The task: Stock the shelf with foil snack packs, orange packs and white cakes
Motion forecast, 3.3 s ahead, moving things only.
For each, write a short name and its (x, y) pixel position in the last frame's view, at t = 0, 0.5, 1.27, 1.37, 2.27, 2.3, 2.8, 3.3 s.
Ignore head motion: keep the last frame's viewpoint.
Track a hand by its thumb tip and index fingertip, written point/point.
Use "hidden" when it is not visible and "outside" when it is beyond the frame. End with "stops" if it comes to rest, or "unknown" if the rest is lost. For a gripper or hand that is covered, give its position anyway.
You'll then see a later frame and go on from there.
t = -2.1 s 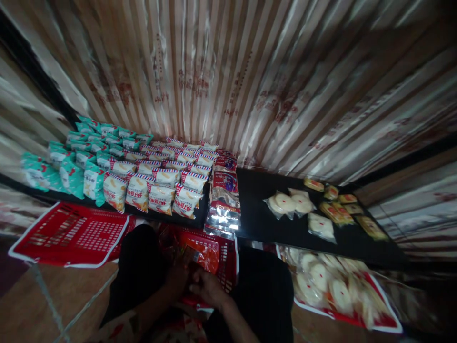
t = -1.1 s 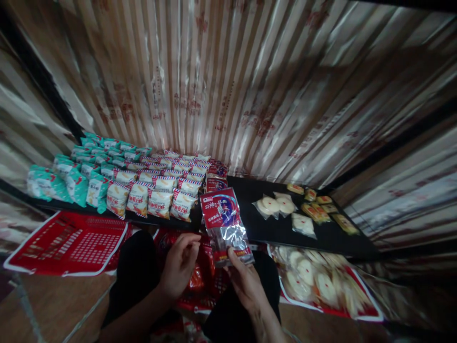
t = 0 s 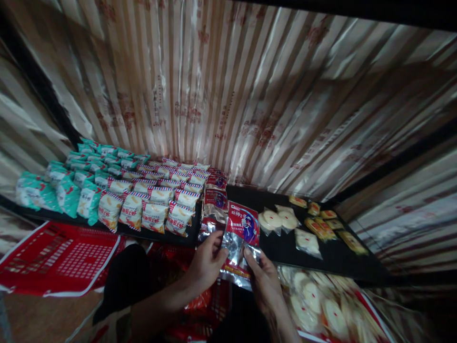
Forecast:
red and silver foil snack pack: (239, 244) (244, 213) (227, 182) (226, 179) (217, 172) stops
left hand: (226, 250)/(226, 236) (215, 258)/(224, 253) (230, 216)/(232, 203) (230, 209)/(230, 196) (225, 191)/(222, 183) stops
right hand: (246, 250)/(244, 245) (249, 218)/(251, 217) (231, 190)/(233, 187) unknown

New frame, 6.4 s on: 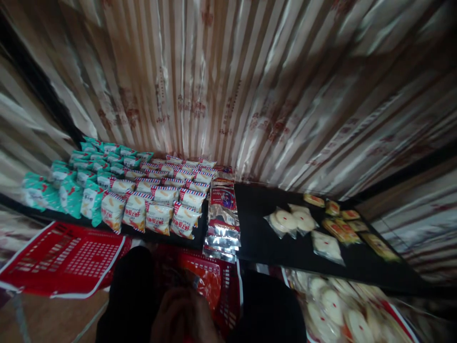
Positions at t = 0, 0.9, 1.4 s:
red and silver foil snack pack: hidden (240, 254) (243, 196)
left hand: (181, 312)/(190, 307) (228, 262)/(227, 265) (237, 222)/(236, 202)

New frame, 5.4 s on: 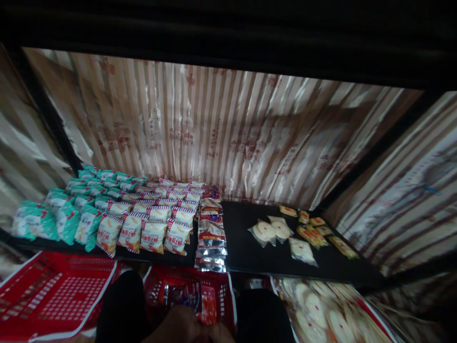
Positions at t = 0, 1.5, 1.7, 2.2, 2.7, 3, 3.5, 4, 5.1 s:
red and silver foil snack pack: (184, 295) (226, 215) (220, 206) (213, 201) (209, 205) (208, 206) (208, 206) (210, 204) (208, 202)
left hand: outside/(195, 338) (217, 242)/(213, 221) (215, 237)/(216, 220) (212, 232)/(214, 219) (210, 232)/(212, 219) (210, 231)/(211, 218) (211, 231)/(211, 220) (212, 230)/(212, 219) (212, 228)/(217, 220)
right hand: outside (230, 218)/(239, 210) (225, 206)/(232, 197) (218, 201)/(219, 195) (214, 204)/(216, 200) (215, 205)/(215, 203) (217, 206)/(217, 202) (219, 206)/(220, 203) (205, 202)/(210, 197)

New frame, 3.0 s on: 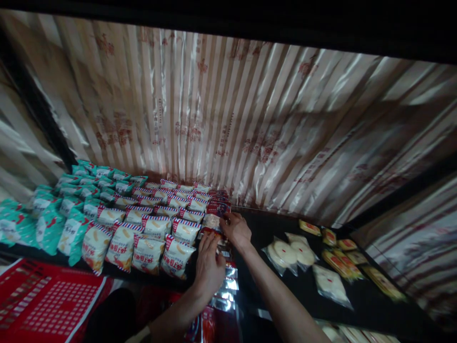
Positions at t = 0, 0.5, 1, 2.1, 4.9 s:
left hand: (217, 255)/(219, 236) (218, 255)/(218, 238) (219, 253)/(220, 237) (220, 250)/(226, 239) outside
right hand: (224, 219)/(224, 215) (227, 219)/(226, 214) (229, 220)/(229, 215) (212, 214)/(217, 207) outside

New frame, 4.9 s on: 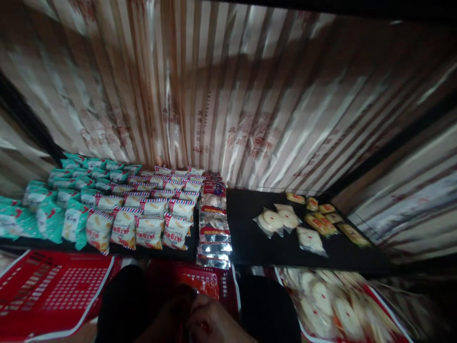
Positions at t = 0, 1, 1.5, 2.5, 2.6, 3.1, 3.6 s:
red and silver foil snack pack: hidden (230, 310) (240, 267) (211, 214) (211, 214) (212, 213) (219, 215)
left hand: (196, 308)/(194, 308) (217, 292)/(211, 290) (226, 273)/(219, 249) (212, 244)/(213, 228) (213, 245)/(214, 229) (207, 242)/(214, 225) (228, 199)/(227, 189)
right hand: (197, 333)/(184, 338) (240, 305)/(234, 279) (248, 259)/(248, 242) (223, 215)/(224, 206) (222, 215)/(224, 206) (220, 216)/(223, 205) (227, 217)/(226, 208)

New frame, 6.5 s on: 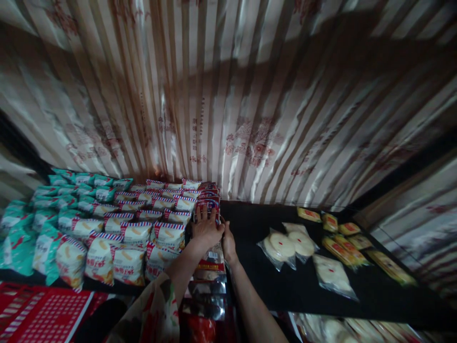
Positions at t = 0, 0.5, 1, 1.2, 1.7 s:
right hand: (228, 220)/(219, 215) (225, 219)/(217, 215) (226, 202)/(217, 199) (224, 202)/(217, 199) (238, 221)/(227, 214)

